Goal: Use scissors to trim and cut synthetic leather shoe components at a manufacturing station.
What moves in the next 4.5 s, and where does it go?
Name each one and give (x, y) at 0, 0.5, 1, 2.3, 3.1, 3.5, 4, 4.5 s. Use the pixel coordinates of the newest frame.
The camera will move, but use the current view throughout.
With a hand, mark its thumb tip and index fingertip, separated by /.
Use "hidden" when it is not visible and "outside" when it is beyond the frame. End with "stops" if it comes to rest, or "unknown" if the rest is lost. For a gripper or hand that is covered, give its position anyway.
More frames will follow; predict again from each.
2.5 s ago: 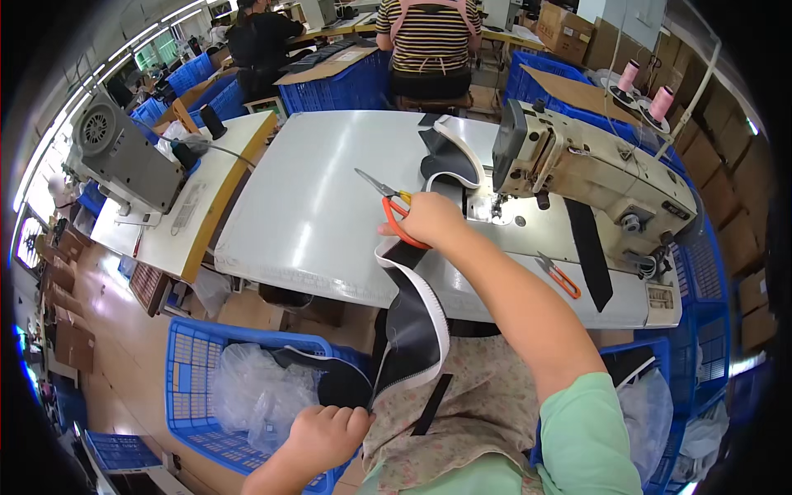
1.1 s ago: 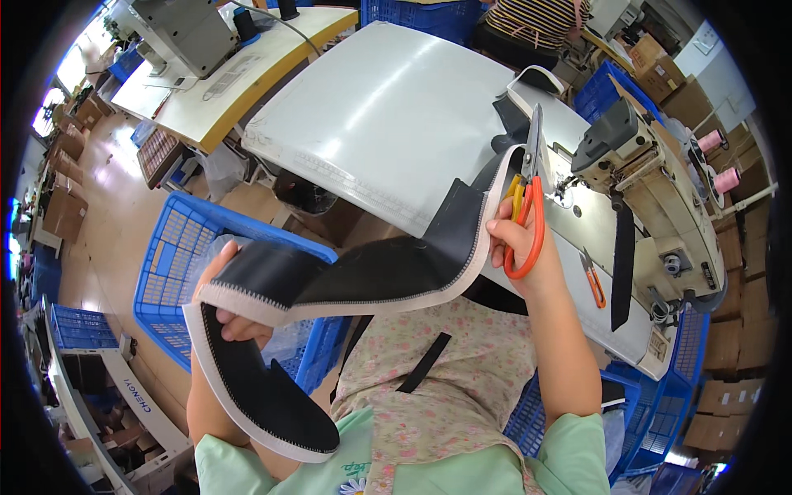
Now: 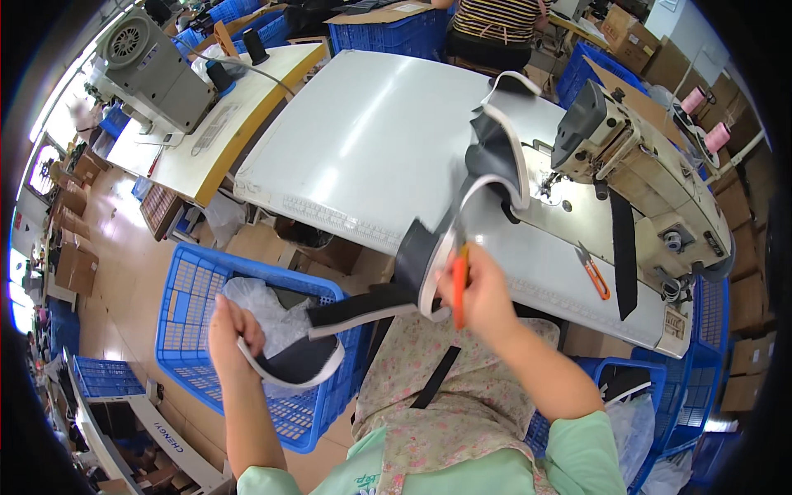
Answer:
large scissors with orange and yellow handles: (459, 262) (373, 372) (434, 380) (520, 391) (455, 207) (423, 317) (403, 355) (507, 383)
chain of black leather shoe pieces with white trim: (423, 262) (475, 235) (478, 238) (492, 247) (423, 243) (480, 208) (475, 229) (478, 232)
stack of black leather shoe pieces with white trim: hidden hidden hidden hidden (336, 398) (387, 334) (423, 326) (397, 353)
left hand: (217, 296)/(239, 326) (378, 293)/(384, 305) (396, 307)/(389, 316) (422, 328)/(413, 330) (296, 364)/(300, 373) (358, 294)/(370, 305) (401, 307)/(408, 314) (404, 316)/(399, 325)
right hand: (437, 275)/(450, 269) (384, 371)/(392, 365) (429, 403)/(442, 376) (518, 416)/(543, 396) (437, 231)/(443, 227) (409, 330)/(419, 317) (402, 362)/(411, 352) (498, 414)/(507, 379)

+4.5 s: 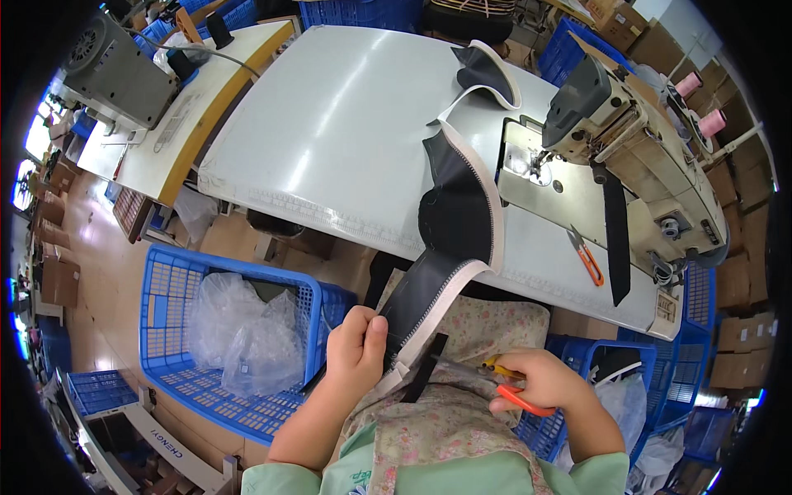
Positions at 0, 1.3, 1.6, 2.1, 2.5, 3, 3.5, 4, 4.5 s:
large scissors with orange and yellow handles: (497, 380) (492, 193) (415, 163) (419, 242) (391, 341) (396, 372) (491, 375) (481, 378) (480, 191)
chain of black leather shoe pieces with white trim: (458, 220) (425, 255) (402, 226) (408, 229) (452, 199) (451, 218) (455, 218) (460, 219) (444, 235)
stack of black leather shoe pieces with white trim: (377, 359) (342, 384) (350, 388) (342, 412) (363, 328) (374, 328) (344, 314) (339, 312) (343, 358)
left hand: (381, 318)/(377, 328) (337, 375)/(329, 381) (326, 394)/(319, 400) (305, 364)/(315, 389) (348, 302)/(367, 304) (384, 308)/(386, 324) (393, 321)/(383, 330) (400, 325)/(387, 334) (370, 388)/(359, 395)
right hand: (490, 413)/(497, 374) (475, 216)/(498, 215) (412, 193)/(426, 184) (397, 274)/(411, 265) (389, 348)/(397, 338) (395, 373)/(403, 357) (483, 407)/(499, 371) (471, 406)/(506, 392) (468, 192)/(486, 189)

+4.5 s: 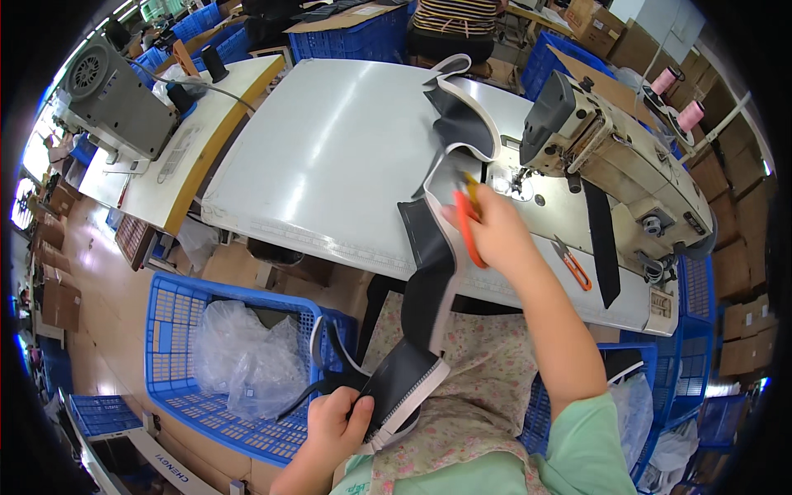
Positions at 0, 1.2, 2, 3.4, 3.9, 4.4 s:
large scissors with orange and yellow handles: (465, 210) (400, 387) (492, 381) (439, 179) (391, 364) (386, 384)
chain of black leather shoe pieces with white trim: (433, 254) (455, 238) (459, 237) (417, 234) (449, 235) (452, 234)
stack of black leather shoe pieces with white trim: (344, 371) (332, 345) (333, 334) (355, 411) (319, 341) (325, 342)
left hand: (371, 398)/(361, 406) (392, 325)/(393, 337) (406, 335)/(397, 338) (330, 397)/(327, 395) (347, 319)/(364, 344) (375, 319)/(375, 315)
right hand: (453, 212)/(471, 209) (402, 385)/(411, 374) (485, 415)/(512, 389) (426, 209)/(436, 200) (394, 361)/(399, 351) (396, 381)/(408, 373)

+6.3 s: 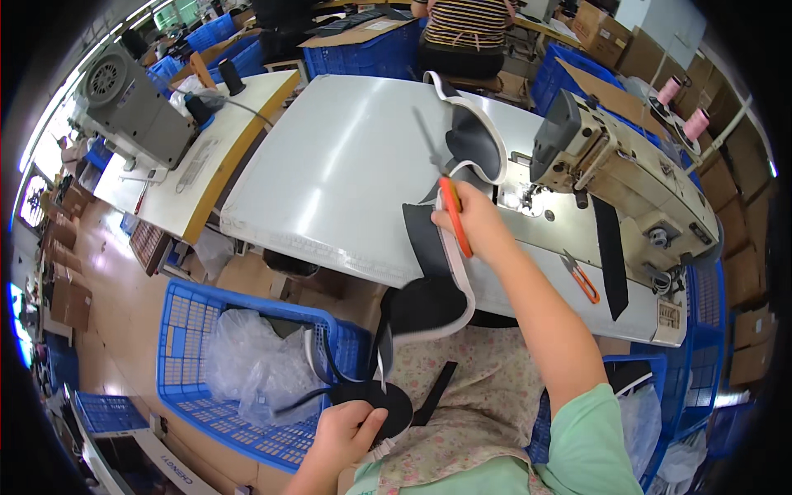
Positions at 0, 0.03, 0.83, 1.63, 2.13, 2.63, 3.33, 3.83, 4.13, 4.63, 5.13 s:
large scissors with orange and yellow handles: (447, 189) (449, 194) (403, 383) (513, 392) (500, 400) (508, 399) (498, 396) (497, 398) (514, 403) (595, 337) (617, 272)
chain of black leather shoe pieces with white trim: (436, 247) (432, 248) (468, 247) (486, 255) (485, 258) (490, 258) (493, 258) (491, 260) (489, 258) stops
stack of black leather shoe pieces with white trim: (365, 398) (365, 403) (332, 358) (357, 347) (365, 344) (362, 348) (372, 342) (373, 340) (370, 339) (429, 366) (447, 369)
left hand: (381, 408)/(370, 419) (381, 408)/(368, 421) (359, 342)/(374, 353) (406, 336)/(409, 350) (401, 337)/(404, 353) (419, 341)/(414, 350) (419, 340)/(414, 351) (420, 342)/(415, 354) (418, 344)/(412, 355) (409, 346)/(405, 357) (408, 340)/(404, 358)
right hand: (430, 216)/(442, 209) (430, 221)/(442, 214) (404, 384)/(411, 375) (507, 420)/(522, 390) (498, 427)/(513, 397) (505, 432)/(523, 400) (495, 424)/(521, 397) (491, 424)/(525, 412) (512, 428)/(543, 410) (585, 360)/(599, 354) (622, 291)/(631, 277)

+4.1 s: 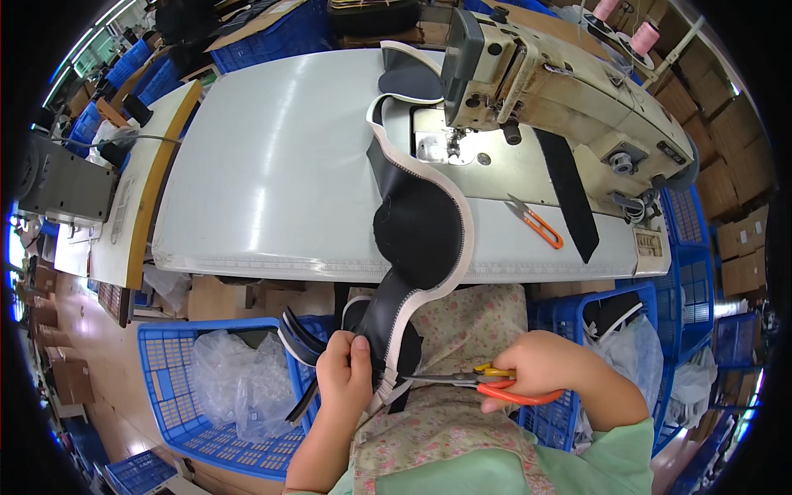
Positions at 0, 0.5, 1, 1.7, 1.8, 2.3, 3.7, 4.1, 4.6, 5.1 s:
large scissors with orange and yellow handles: (485, 382) (568, 291) (583, 210) stops
chain of black leather shoe pieces with white trim: (421, 225) (416, 225) (416, 224) (416, 209) (415, 187) (427, 135) (427, 140) (437, 143) stops
stack of black leather shoe pieces with white trim: (309, 344) (381, 359) (396, 362) (400, 363) (402, 342) (346, 245) (339, 183) (345, 188) (352, 189) (366, 185)
left hand: (362, 339)/(360, 350) (353, 343)/(353, 354) (343, 341)/(347, 359) (319, 315)/(330, 335) (299, 266)/(321, 280) (296, 97)/(316, 119) (327, 55)/(348, 66) (335, 56)/(348, 71) (338, 55)/(355, 68) (353, 51)/(368, 65)
right hand: (487, 412)/(521, 382) (560, 320)/(576, 309) (591, 230)/(599, 213) (449, 283)/(439, 246) (438, 270)/(435, 235) (436, 200)/(433, 188) (452, 187)/(450, 179) stops

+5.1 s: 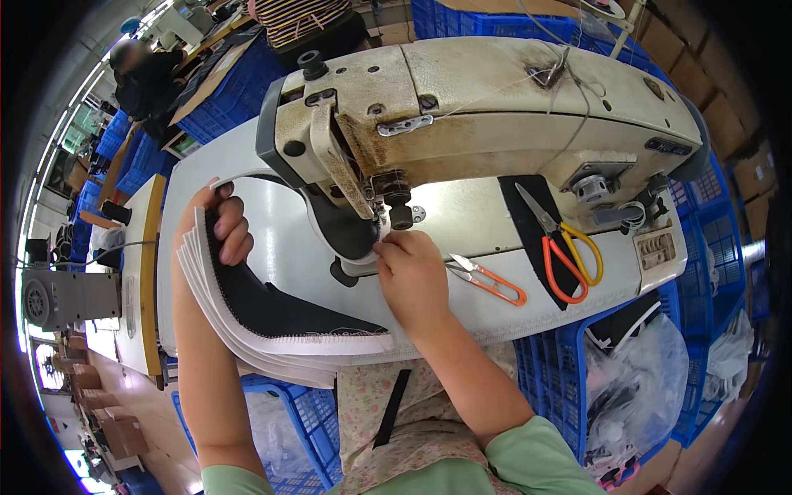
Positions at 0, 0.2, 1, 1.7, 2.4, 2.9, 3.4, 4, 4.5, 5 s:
chain of black leather shoe pieces with white trim: (343, 229) (343, 230) (348, 230) (345, 227) (341, 225) (338, 224) (345, 219) (337, 221) (325, 192) (330, 187)
stack of black leather shoe pieces with white trim: (260, 319) (261, 323) (272, 337) (272, 337) (269, 349) (273, 352) (280, 351) (280, 359) (293, 392) (202, 444)
left hand: (208, 183)/(225, 194) (208, 183)/(223, 196) (211, 194)/(225, 221) (214, 200)/(231, 221) (211, 222)/(223, 250) (218, 230)/(229, 251) (224, 238)/(239, 251) (226, 251)/(239, 268) (224, 287)/(242, 305) (127, 384)/(152, 404)
right hand: (384, 257)/(381, 250) (384, 255)/(381, 250) (384, 257)/(382, 245) (379, 253)/(377, 242) (379, 267)/(379, 251) (707, 155)/(709, 152) (677, 172)/(678, 171) (669, 198)/(669, 189) (356, 248)/(362, 235) (363, 246)/(368, 234)

